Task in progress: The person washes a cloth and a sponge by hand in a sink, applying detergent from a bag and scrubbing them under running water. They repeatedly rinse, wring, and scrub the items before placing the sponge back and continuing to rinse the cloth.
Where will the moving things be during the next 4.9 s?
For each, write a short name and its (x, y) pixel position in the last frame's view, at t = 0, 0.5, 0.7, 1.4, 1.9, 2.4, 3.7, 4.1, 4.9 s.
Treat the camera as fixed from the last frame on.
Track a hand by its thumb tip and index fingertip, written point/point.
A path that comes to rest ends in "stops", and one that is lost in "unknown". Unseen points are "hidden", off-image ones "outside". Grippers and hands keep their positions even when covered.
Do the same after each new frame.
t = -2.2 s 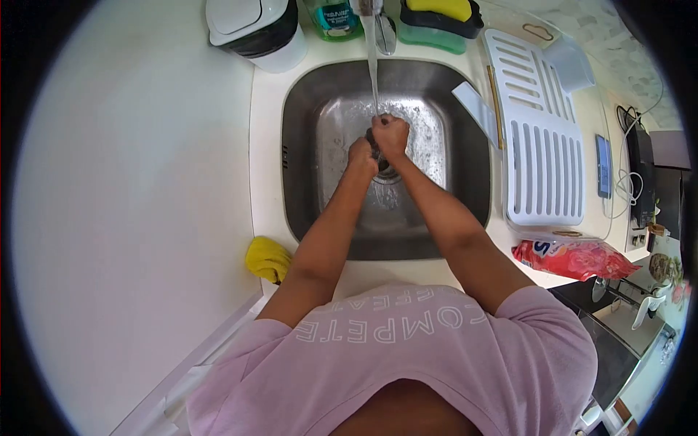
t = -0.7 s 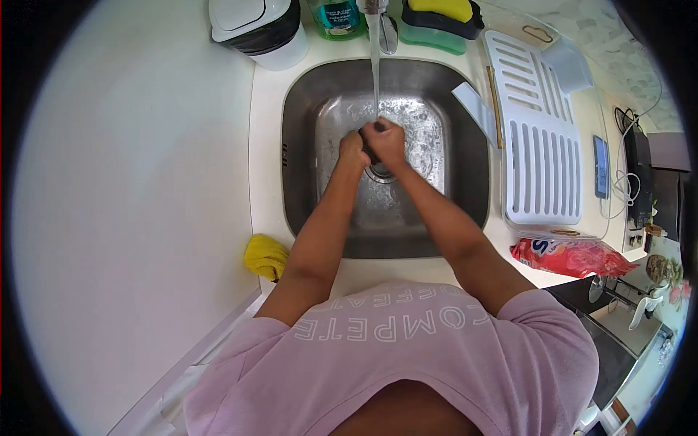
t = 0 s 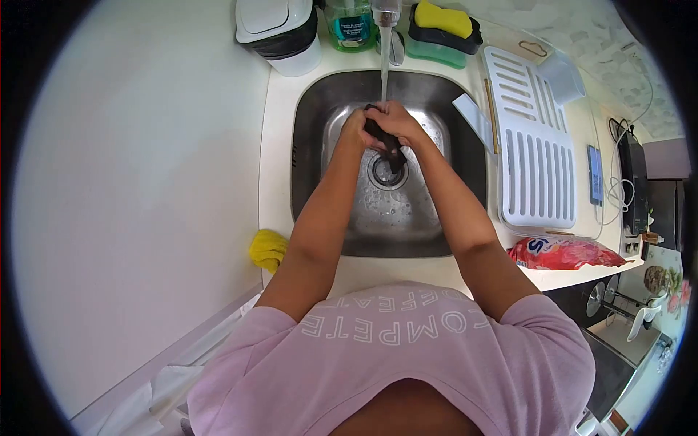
dark brown cloth: (383, 137) (387, 131) (382, 135) hidden hidden (397, 138) (382, 153) (385, 143) (389, 131)
left hand: (371, 108)/(378, 112) (374, 114)/(386, 115) (383, 117)/(394, 124) (439, 216)/(440, 219) (432, 222)/(429, 219) (412, 173)/(415, 174) (369, 129)/(376, 132) (366, 121)/(371, 132) (369, 112)/(387, 117)
right hand: (368, 114)/(369, 116) (391, 104)/(382, 104) (370, 116)/(370, 114) (393, 176)/(393, 181) (381, 186)/(392, 184) (381, 119)/(396, 123) (371, 122)/(377, 125) (391, 116)/(399, 122) (390, 102)/(387, 107)

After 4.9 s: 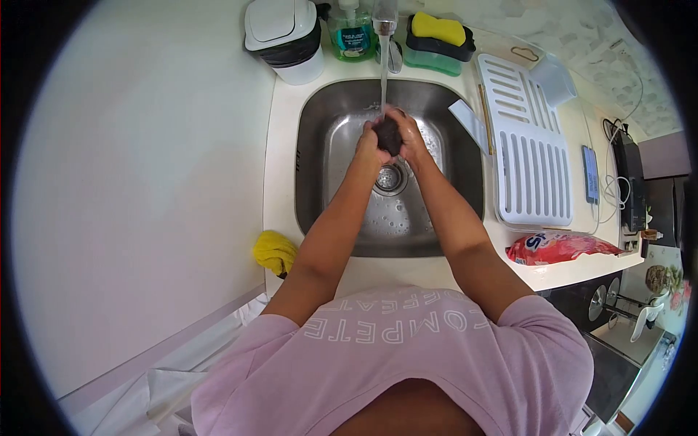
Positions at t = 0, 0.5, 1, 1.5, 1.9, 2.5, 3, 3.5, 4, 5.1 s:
dark brown cloth: (388, 136) (385, 131) hidden hidden hidden (372, 179) (393, 156) (394, 153) (409, 145) (310, 142)
left hand: (370, 119)/(387, 124) (378, 108)/(387, 105) (431, 183)/(434, 186) (430, 221)/(429, 217) (420, 192)/(421, 185) (396, 155)/(398, 145) (399, 148)/(401, 139) (404, 146)/(401, 138) (399, 157)/(396, 145) (335, 189)/(334, 178)
right hand: (389, 108)/(387, 113) (380, 113)/(381, 116) (396, 134)/(405, 150) (368, 176)/(391, 189) (366, 162)/(373, 157) (372, 103)/(368, 104) (431, 238)/(422, 230) (353, 292)/(333, 280) (418, 136)/(420, 131) (312, 162)/(308, 136)

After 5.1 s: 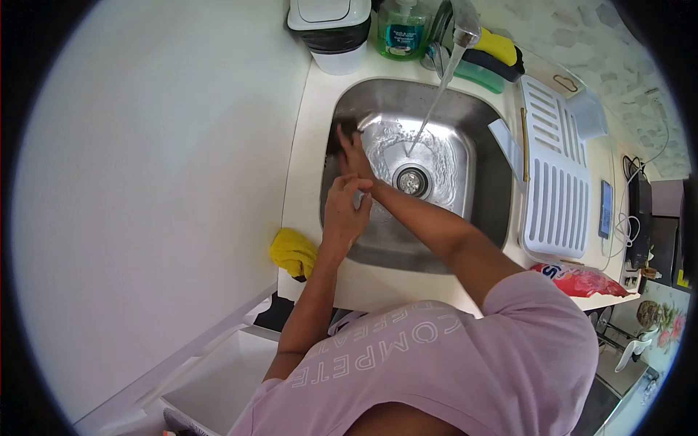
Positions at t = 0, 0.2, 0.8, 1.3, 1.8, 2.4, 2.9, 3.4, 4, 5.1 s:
dark brown cloth: (341, 137) (368, 187) (437, 207) (396, 200) (422, 156) (425, 142) (418, 149) hidden hidden (445, 187)
left hand: (368, 195)/(368, 183) (374, 191)/(376, 178) (370, 199)/(373, 188) (372, 195)/(373, 183) (419, 122)/(427, 127) (403, 109)/(432, 116) (405, 126)/(416, 122) (468, 216)/(467, 221) (457, 221)/(459, 213) (487, 71)/(504, 39)
right hand: (340, 159)/(340, 131) (350, 219)/(340, 205) (435, 224)/(442, 214) (389, 186)/(395, 178) (416, 138)/(422, 129) (425, 115)/(423, 116) (427, 125)/(429, 142) (424, 150)/(428, 160) (412, 163)/(422, 169) (466, 189)/(458, 184)

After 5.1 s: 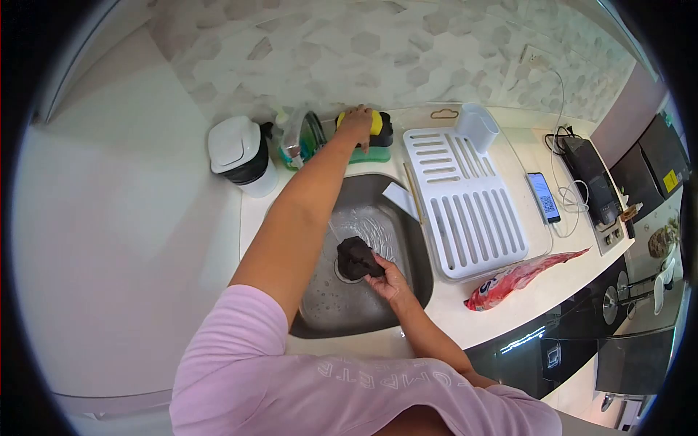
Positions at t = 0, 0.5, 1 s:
green and black soap dispenser with yellow sponge: (370, 135) (368, 142) (375, 160)
left hand: (363, 149)/(368, 113) (368, 154)/(359, 121) (381, 169)/(350, 130)
right hand: (375, 253)/(369, 251) (374, 247)/(367, 246) (380, 258)/(386, 249)

